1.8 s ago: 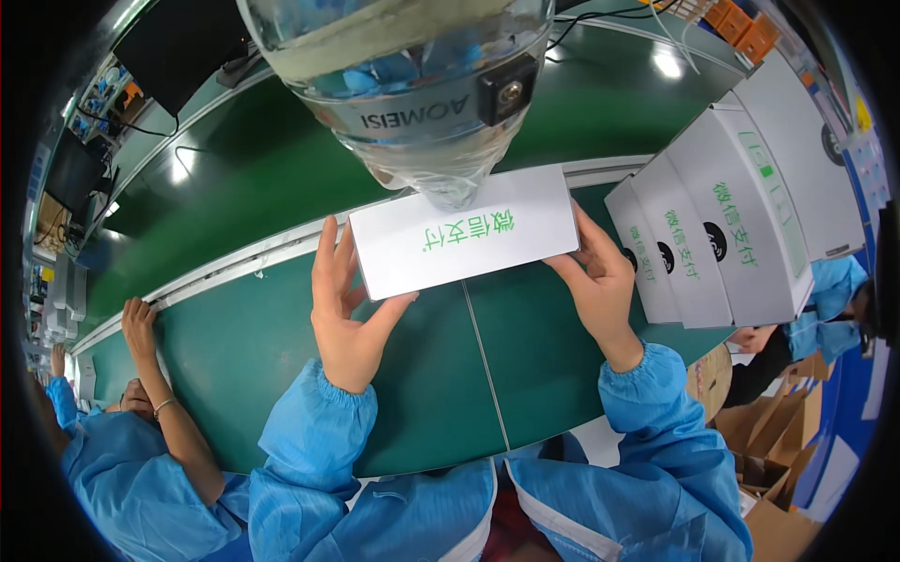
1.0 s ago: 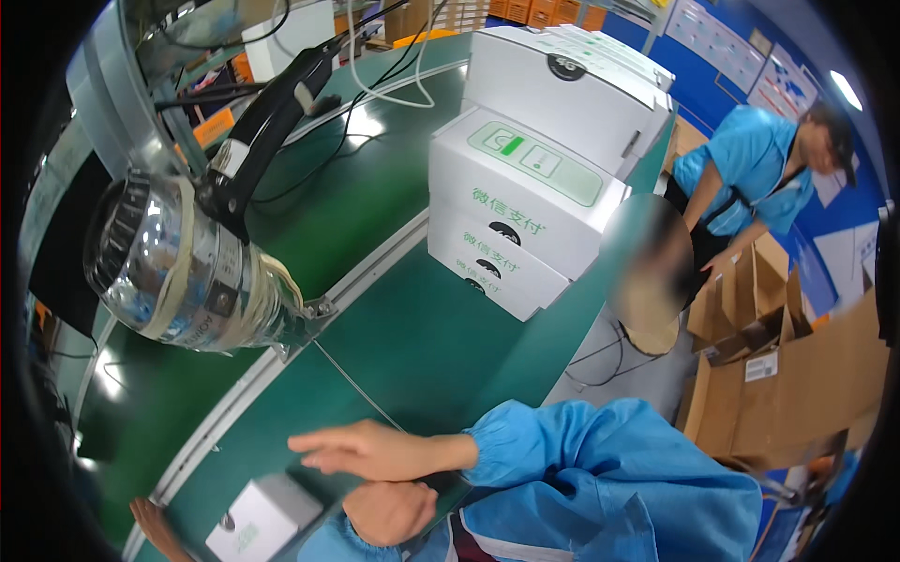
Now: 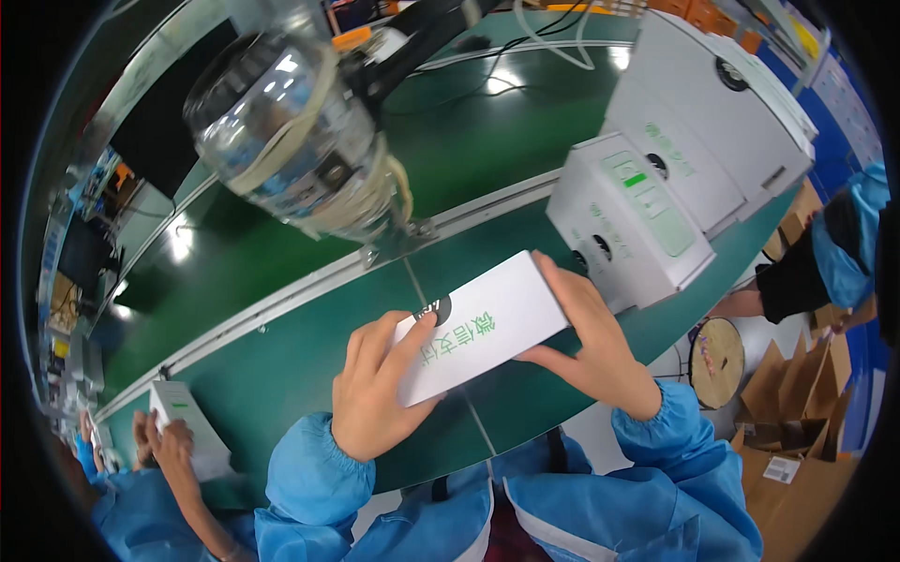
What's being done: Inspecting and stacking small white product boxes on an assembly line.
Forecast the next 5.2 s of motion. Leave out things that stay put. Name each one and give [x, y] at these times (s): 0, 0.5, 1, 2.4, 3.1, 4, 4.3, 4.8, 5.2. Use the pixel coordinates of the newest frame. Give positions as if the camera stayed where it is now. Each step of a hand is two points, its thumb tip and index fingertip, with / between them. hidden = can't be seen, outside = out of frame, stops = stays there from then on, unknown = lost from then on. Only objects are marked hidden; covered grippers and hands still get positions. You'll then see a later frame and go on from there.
white product box with green print: [475, 326] [415, 282] [421, 272] [429, 271] [433, 273] [440, 274] [466, 294] [159, 423] [159, 423]
left hand: [431, 397]/[425, 318] [380, 349]/[329, 288] [388, 328]/[332, 274] [382, 329]/[312, 272] [384, 328]/[311, 272] [380, 327]/[310, 271] [401, 359]/[353, 299] [477, 434]/[490, 412] [524, 397]/[522, 326]
right hand: [524, 351]/[545, 259] [481, 294]/[491, 229] [490, 283]/[503, 219] [484, 280]/[498, 215] [484, 280]/[496, 214] [483, 277]/[498, 213] [512, 303]/[526, 239] [357, 400]/[331, 340] [716, 289]/[732, 258]

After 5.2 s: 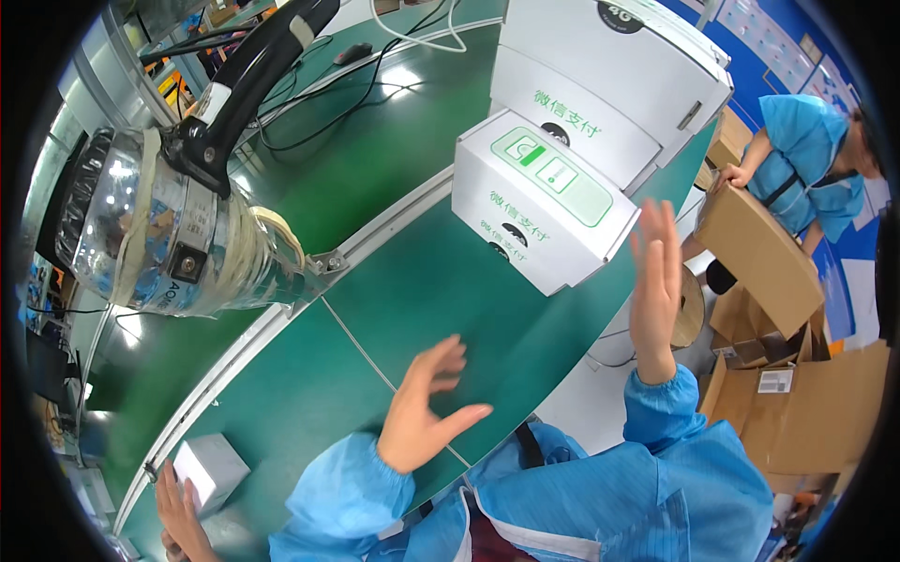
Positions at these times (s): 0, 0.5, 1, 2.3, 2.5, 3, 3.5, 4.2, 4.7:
white product box with green print: [541, 194] [457, 281] [357, 334] [330, 309] [331, 307] [337, 305] [342, 302] [349, 301] [352, 299]
left hand: [478, 407]/[453, 338] [447, 368]/[390, 282] [346, 410]/[286, 368] [325, 377]/[249, 334] [321, 377]/[242, 334] [316, 378]/[236, 334] stops
right hand: [650, 244]/[660, 207] [547, 326]/[570, 255] [423, 334]/[413, 251] [403, 298]/[398, 225] stops

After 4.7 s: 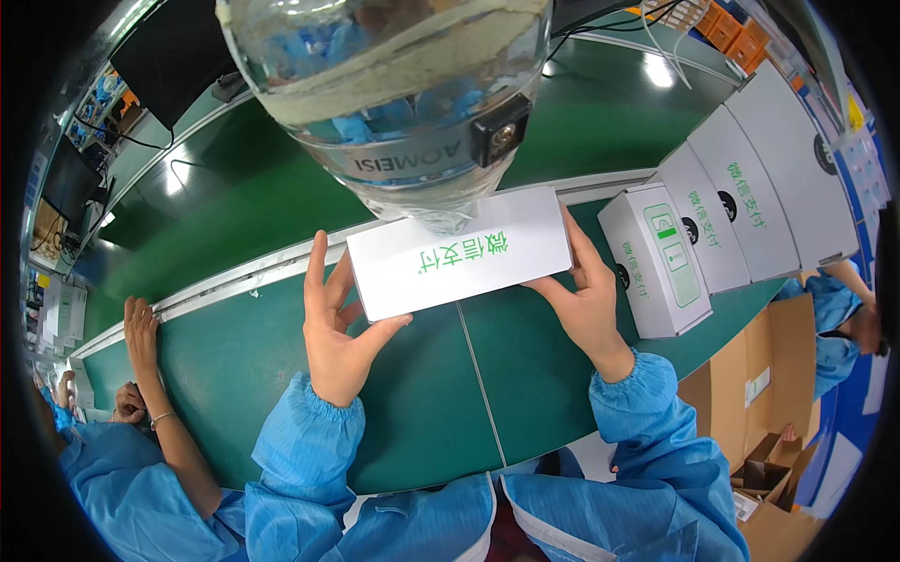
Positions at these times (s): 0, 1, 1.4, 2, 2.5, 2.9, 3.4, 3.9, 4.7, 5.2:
white product box with green print: [460, 253] [131, 390] [131, 390] [131, 390] [131, 390] [131, 390] [131, 390] [131, 390] [131, 390] hidden
white product box with green print: [657, 260] [657, 260] [630, 257] [578, 269] [448, 285] [459, 258] stops
left hand: [403, 320]/[319, 233] [486, 427]/[493, 415] [525, 374]/[527, 316] [497, 331]/[466, 256] [396, 352]/[344, 284] [405, 323]/[351, 253] stops
right hand: [521, 277]/[553, 206] [621, 354]/[649, 320] [606, 370]/[633, 335] [623, 302]/[665, 246] [522, 314]/[542, 239] [533, 277]/[551, 210] stops

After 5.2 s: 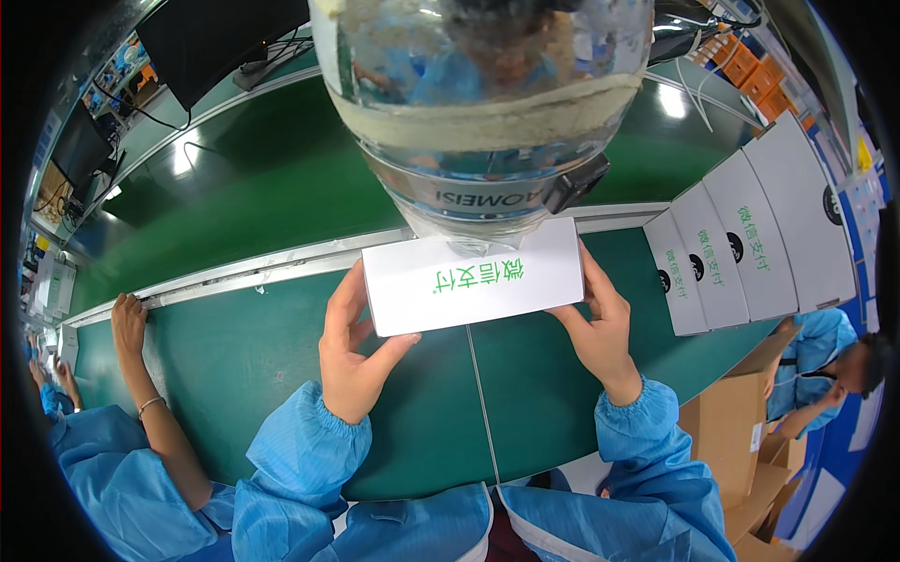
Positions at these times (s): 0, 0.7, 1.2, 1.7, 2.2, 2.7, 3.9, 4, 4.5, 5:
white product box with green print: [474, 277] [475, 276] [491, 347] [120, 360] stops
white product box with green print: [802, 214] [802, 214] [802, 214] [802, 214] [790, 210] [554, 346] [474, 279] stops
right hand: [544, 303]/[571, 239] [543, 300]/[571, 239] [570, 359]/[588, 308] [610, 402]/[648, 376] [788, 325]/[831, 285] [611, 395]/[671, 308] [554, 300]/[570, 253] stops

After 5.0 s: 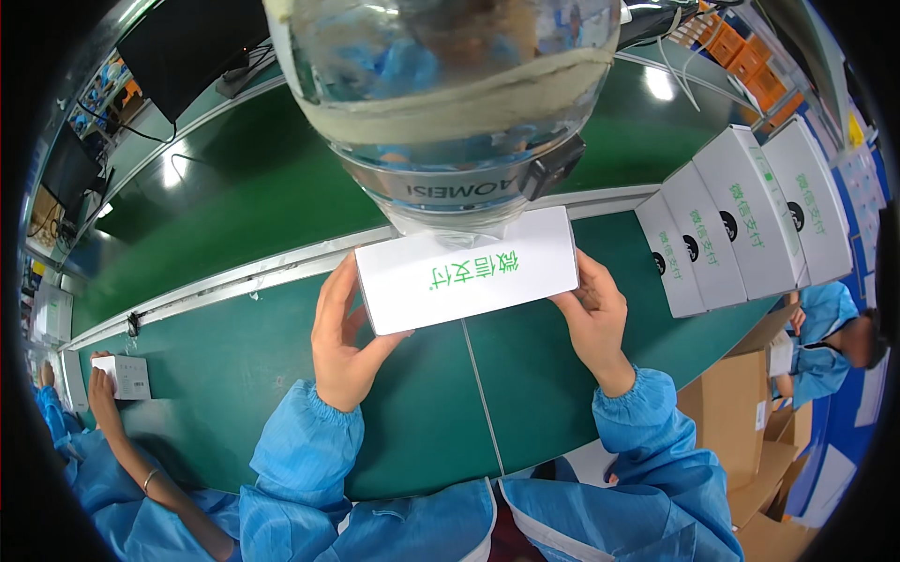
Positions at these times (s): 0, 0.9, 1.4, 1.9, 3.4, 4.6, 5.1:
white product box with green print: [467, 270] [466, 269] [465, 270] [466, 269] [122, 392] stops
white product box with green print: [750, 212] [750, 212] [750, 212] [750, 212] [750, 212] [580, 297] [494, 306]
left hand: [405, 331]/[356, 254] [409, 329]/[327, 242] [409, 330]/[326, 241] [411, 329]/[327, 242] [392, 328]/[397, 311] [521, 378]/[505, 274] [454, 388]/[405, 301]

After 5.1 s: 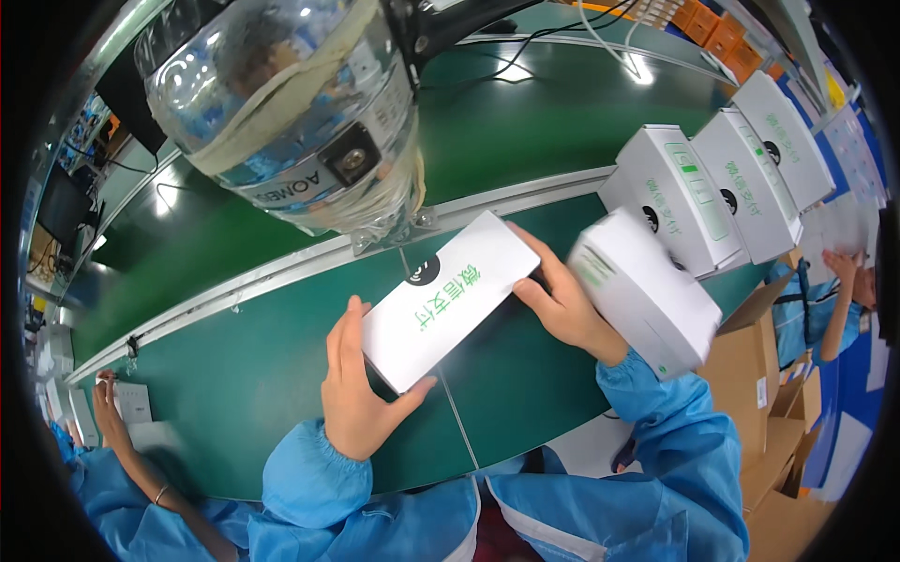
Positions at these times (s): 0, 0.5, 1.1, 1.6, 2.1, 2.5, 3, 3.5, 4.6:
white product box with green print: [450, 299] [427, 271] [417, 267] [417, 266] [417, 265] [416, 263] [416, 263] [415, 264] [259, 344]
left hand: [418, 382]/[359, 300] [378, 345]/[327, 256] [372, 332]/[309, 249] [376, 329]/[301, 250] stops
right hand: [511, 287]/[510, 230] [491, 294]/[513, 220] [488, 284]/[513, 217] stops

